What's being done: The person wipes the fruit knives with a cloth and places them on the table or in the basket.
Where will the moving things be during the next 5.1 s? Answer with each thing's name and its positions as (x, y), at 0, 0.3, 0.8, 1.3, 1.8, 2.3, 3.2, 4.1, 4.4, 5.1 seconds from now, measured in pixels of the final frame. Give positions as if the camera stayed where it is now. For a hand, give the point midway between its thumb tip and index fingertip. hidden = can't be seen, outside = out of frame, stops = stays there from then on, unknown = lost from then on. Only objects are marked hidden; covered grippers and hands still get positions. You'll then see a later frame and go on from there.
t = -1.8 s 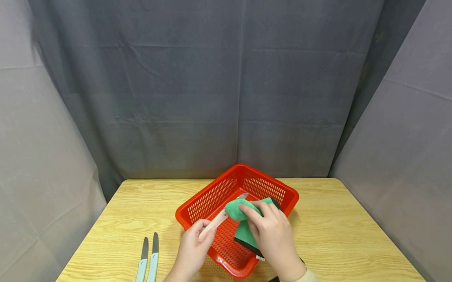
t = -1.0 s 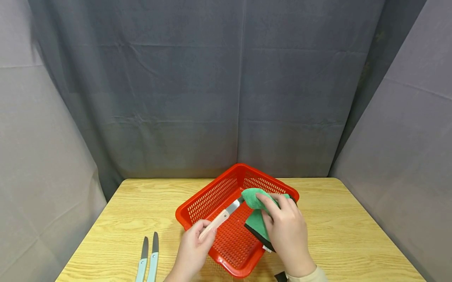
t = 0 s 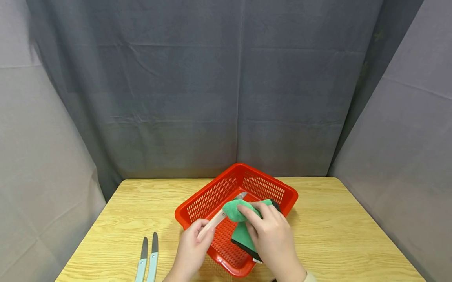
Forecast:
green cloth with black edge: (244, 222) (242, 222) (246, 220) (253, 214) (248, 217) (244, 221) (249, 217) (246, 219) (244, 222) (247, 219)
right hand: (249, 211) (247, 213) (252, 208) (261, 202) (255, 205) (250, 209) (257, 206) (254, 208) (251, 210) (255, 208)

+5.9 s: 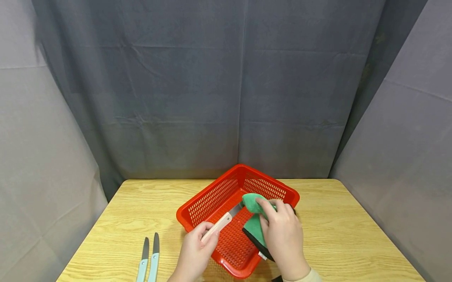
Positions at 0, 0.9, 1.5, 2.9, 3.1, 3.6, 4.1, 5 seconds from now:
white-handled fruit knife: (227, 218) (221, 214) (225, 219) (236, 228) (235, 230) (232, 228) (228, 229) (228, 229)
left hand: (226, 229) (221, 225) (220, 226) (231, 228) (231, 228) (225, 224) (226, 216) (200, 218)

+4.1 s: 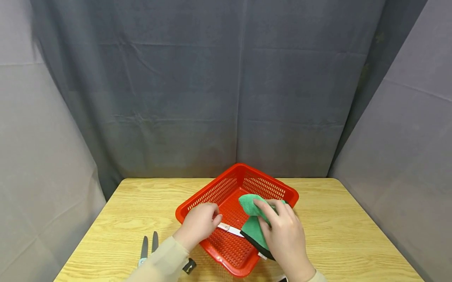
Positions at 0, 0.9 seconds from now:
left hand: (226, 215) (199, 217)

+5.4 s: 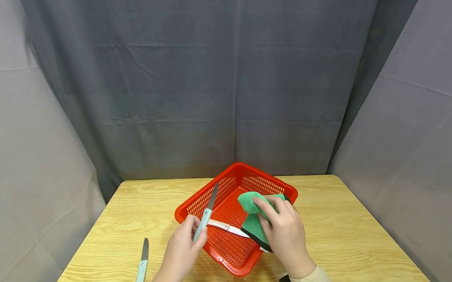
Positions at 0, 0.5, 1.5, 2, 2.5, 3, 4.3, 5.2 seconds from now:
light blue-handled fruit knife: (207, 213) (213, 213) (220, 216) (222, 217) (223, 218) (224, 219) stops
green cloth with black edge: (253, 215) (249, 217) (246, 220) (246, 220) (247, 219) (250, 216) (246, 220) (249, 218)
left hand: (211, 226) (216, 224) (222, 224) (223, 224) (223, 227) (224, 229) (226, 225) (228, 227)
right hand: (262, 203) (256, 207) (248, 211) (248, 210) (252, 208) (258, 204) (253, 209) (256, 207)

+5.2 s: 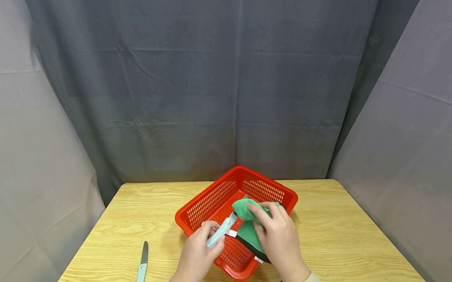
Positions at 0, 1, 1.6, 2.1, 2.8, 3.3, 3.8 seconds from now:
right hand: (257, 210) (255, 211) (249, 216) (255, 212) (254, 213) (249, 218) (254, 213)

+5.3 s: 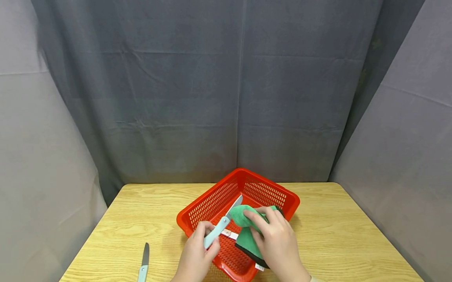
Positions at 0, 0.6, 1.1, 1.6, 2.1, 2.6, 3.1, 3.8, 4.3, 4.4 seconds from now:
green cloth with black edge: (247, 228) (247, 229) (253, 223) (258, 219) (250, 227) (246, 230) (247, 229) (255, 222) stops
right hand: (253, 218) (254, 217) (261, 212) (267, 207) (257, 216) (252, 219) (254, 217) (264, 211) stops

